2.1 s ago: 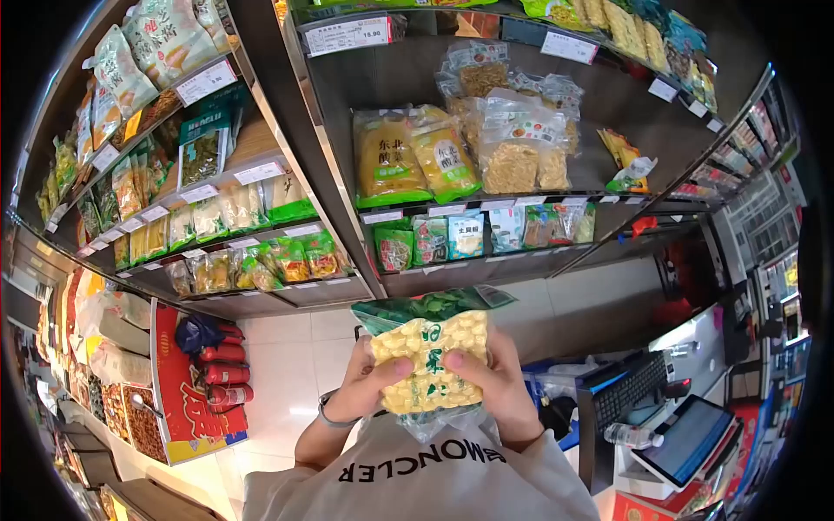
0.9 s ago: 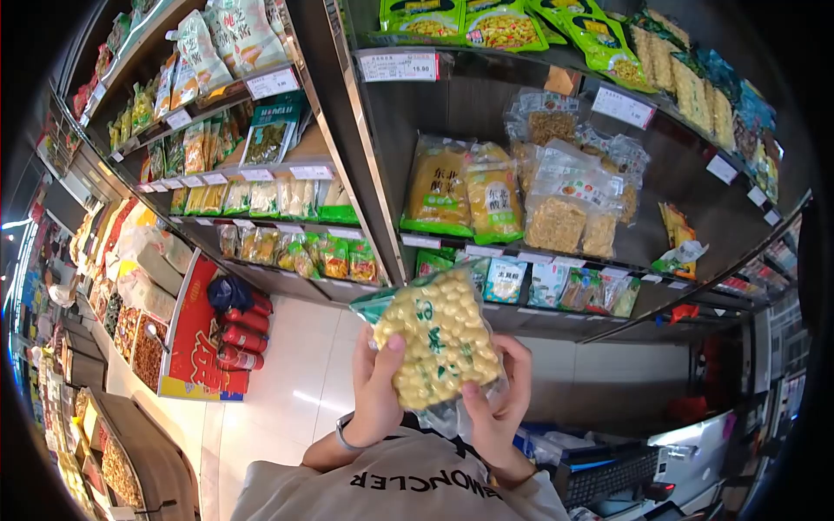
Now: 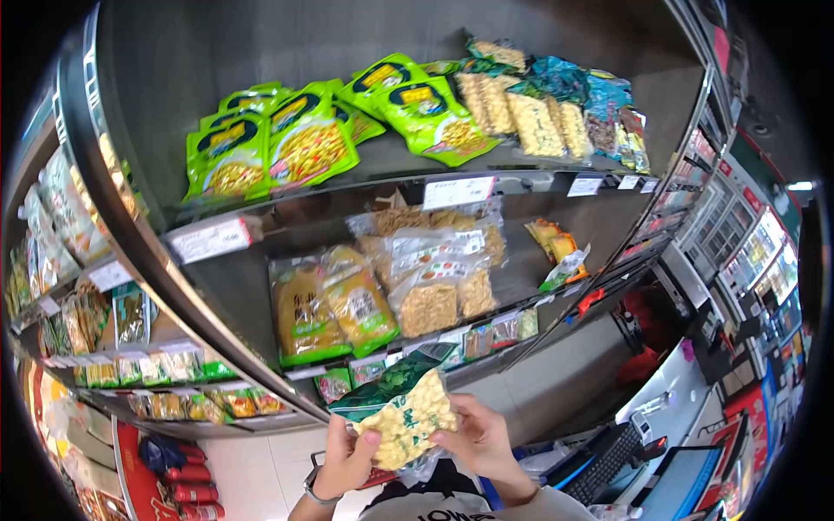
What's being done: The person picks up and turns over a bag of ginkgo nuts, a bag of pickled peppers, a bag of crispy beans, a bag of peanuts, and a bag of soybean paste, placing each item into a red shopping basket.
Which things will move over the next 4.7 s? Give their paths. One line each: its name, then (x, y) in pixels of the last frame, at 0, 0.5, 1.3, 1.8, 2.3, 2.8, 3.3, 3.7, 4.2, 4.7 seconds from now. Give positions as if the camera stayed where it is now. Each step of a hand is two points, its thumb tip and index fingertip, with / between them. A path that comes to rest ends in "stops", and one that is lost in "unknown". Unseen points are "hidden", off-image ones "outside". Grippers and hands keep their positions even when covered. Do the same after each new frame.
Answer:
pale yellow bag of ginkgo nuts: (404, 414) (572, 139) (542, 128) stops
left hand: (375, 433)/(365, 396) (574, 156)/(547, 139) (538, 142)/(514, 130) (561, 279)/(572, 261) (402, 462)/(405, 458) outside (375, 512)/(376, 519) (393, 454)/(392, 457) (385, 441)/(385, 438) (392, 455)/(391, 454)
right hand: (431, 437)/(435, 395) (603, 167)/(612, 136) (566, 157)/(574, 143) (613, 208)/(619, 215) (435, 461)/(440, 457) (431, 490)/(432, 490) outside (399, 486)/(397, 489) (407, 456)/(405, 456) (407, 461)/(408, 465)

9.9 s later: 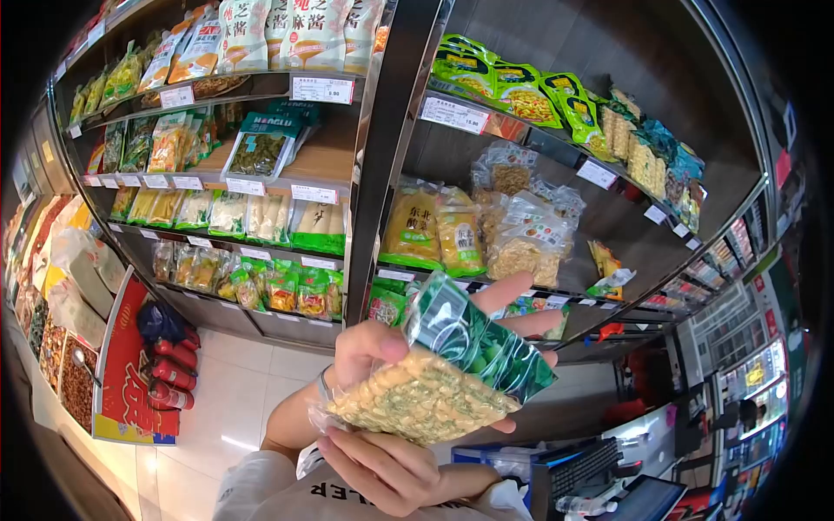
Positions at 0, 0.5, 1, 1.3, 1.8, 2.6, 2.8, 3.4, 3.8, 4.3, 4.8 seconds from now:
tan bag of ginkgo nuts: (437, 380) (445, 356) (550, 331) (597, 291) (676, 187) (662, 178) stops
clear bag of pickled peppers: hidden hidden hidden hidden hidden hidden hidden hidden hidden (398, 377) (364, 386)
left hand: (400, 336)/(525, 276) (419, 272)/(527, 274) (547, 336)/(541, 294) (603, 304)/(601, 259) (681, 206)/(698, 184) (666, 200)/(676, 194) (666, 198)/(676, 193) (533, 363)/(538, 356) (396, 408)/(391, 410) (368, 414)/(369, 416) (367, 395)/(358, 395)
right hand: (353, 454)/(336, 438) (349, 446)/(343, 434) (510, 390)/(535, 386) (601, 324)/(614, 304) (687, 208)/(692, 197) (669, 206)/(673, 192) (670, 207)/(673, 194) (513, 354)/(516, 347) (444, 418)/(441, 418) (391, 465)/(418, 463) (393, 465)/(413, 466)

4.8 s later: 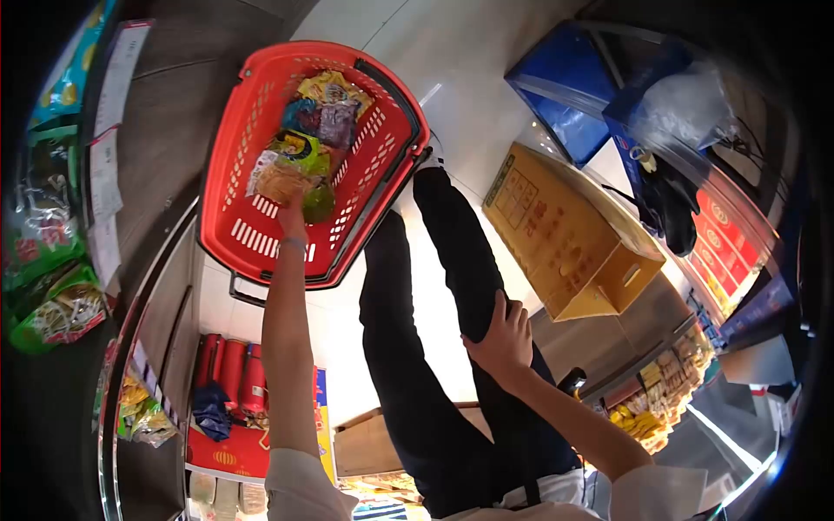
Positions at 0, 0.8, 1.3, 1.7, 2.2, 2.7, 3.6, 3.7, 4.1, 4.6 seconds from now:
clear bag of pickled peppers: (278, 181) (327, 123) (327, 123) (343, 122) (339, 216) outside hidden hidden hidden hidden
left hand: (297, 189)/(294, 194) (306, 248)/(318, 252) (311, 138)/(290, 134) (337, 141)/(327, 140) (334, 250)/(313, 243) unknown
right hand: (471, 338)/(504, 293) (477, 337)/(512, 293) (465, 314)/(483, 276) (462, 297)/(481, 261) (465, 323)/(492, 281) outside unknown

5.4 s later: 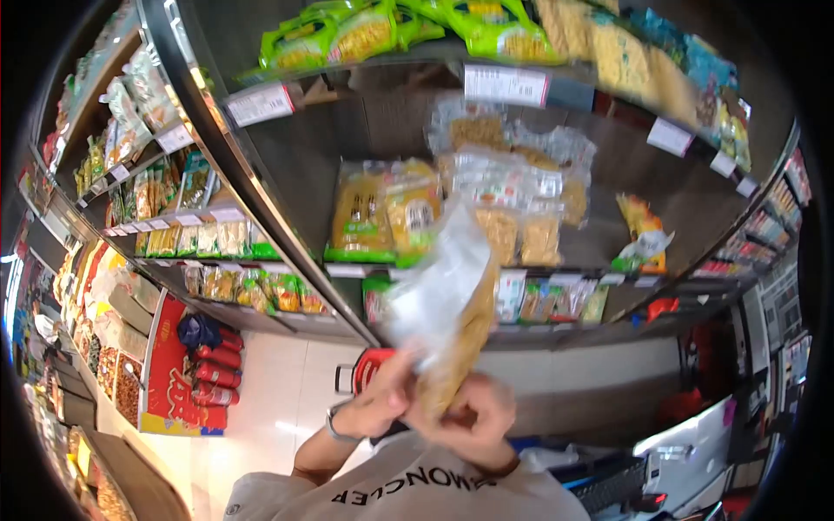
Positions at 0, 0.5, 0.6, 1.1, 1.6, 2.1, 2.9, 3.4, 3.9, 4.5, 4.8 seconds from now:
clear bag of pickled peppers: (450, 313) (484, 290) (493, 291) (470, 306) (383, 329) (318, 329) (289, 316) (262, 350) (262, 366) (230, 354) (265, 366)
left hand: (393, 388)/(455, 315) (407, 447)/(407, 434) (406, 449)/(405, 437) (382, 452)/(390, 440) (354, 445)/(355, 436) (318, 439)/(318, 435) (265, 376)/(281, 379) (204, 330)/(235, 332) (189, 342)/(222, 312) (183, 342)/(240, 329) (233, 371)/(245, 318)
right hand: (418, 404)/(433, 377) (540, 294)/(519, 287) (547, 301)/(531, 290) (521, 301)/(506, 289) (450, 316)/(440, 317) (342, 359)/(348, 346) (301, 354)/(300, 326) (274, 389)/(280, 357) (239, 416)/(243, 383) (222, 410)/(203, 395) (262, 416)/(280, 398)

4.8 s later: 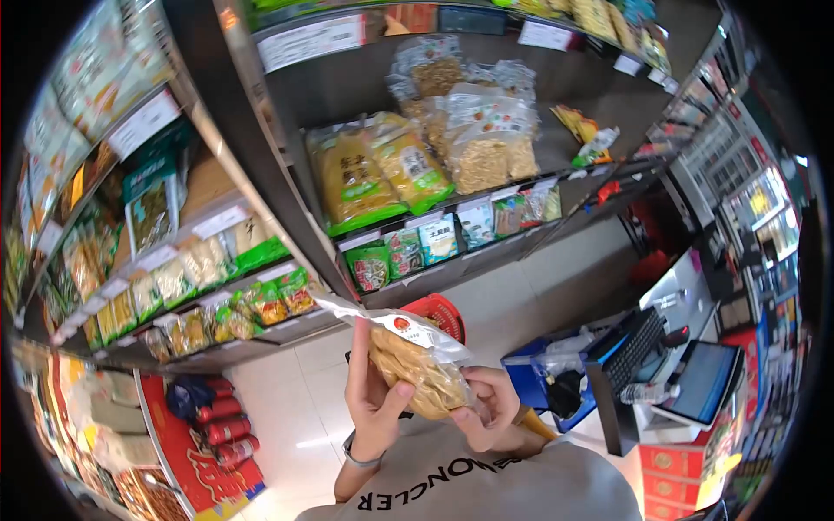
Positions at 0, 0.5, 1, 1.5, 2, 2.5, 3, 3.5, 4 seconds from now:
clear bag of pickled peppers: (410, 358) (502, 280) (553, 220) (520, 156) (514, 156) (514, 153) (516, 154) (516, 154) hidden
left hand: (409, 380)/(360, 318) (518, 300)/(483, 245) (567, 225)/(544, 196) (531, 171)/(534, 144) (531, 177)/(528, 148) (535, 188)/(528, 158) (530, 235)/(534, 221) (450, 347)/(458, 341) (413, 378)/(411, 378)
right hand: (451, 408)/(471, 369) (545, 307)/(532, 297) (569, 237)/(567, 230) (540, 170)/(543, 155) (532, 162)/(534, 148) (529, 164)/(535, 154) (544, 208)/(548, 189) (508, 354)/(513, 339) (472, 389)/(474, 379)

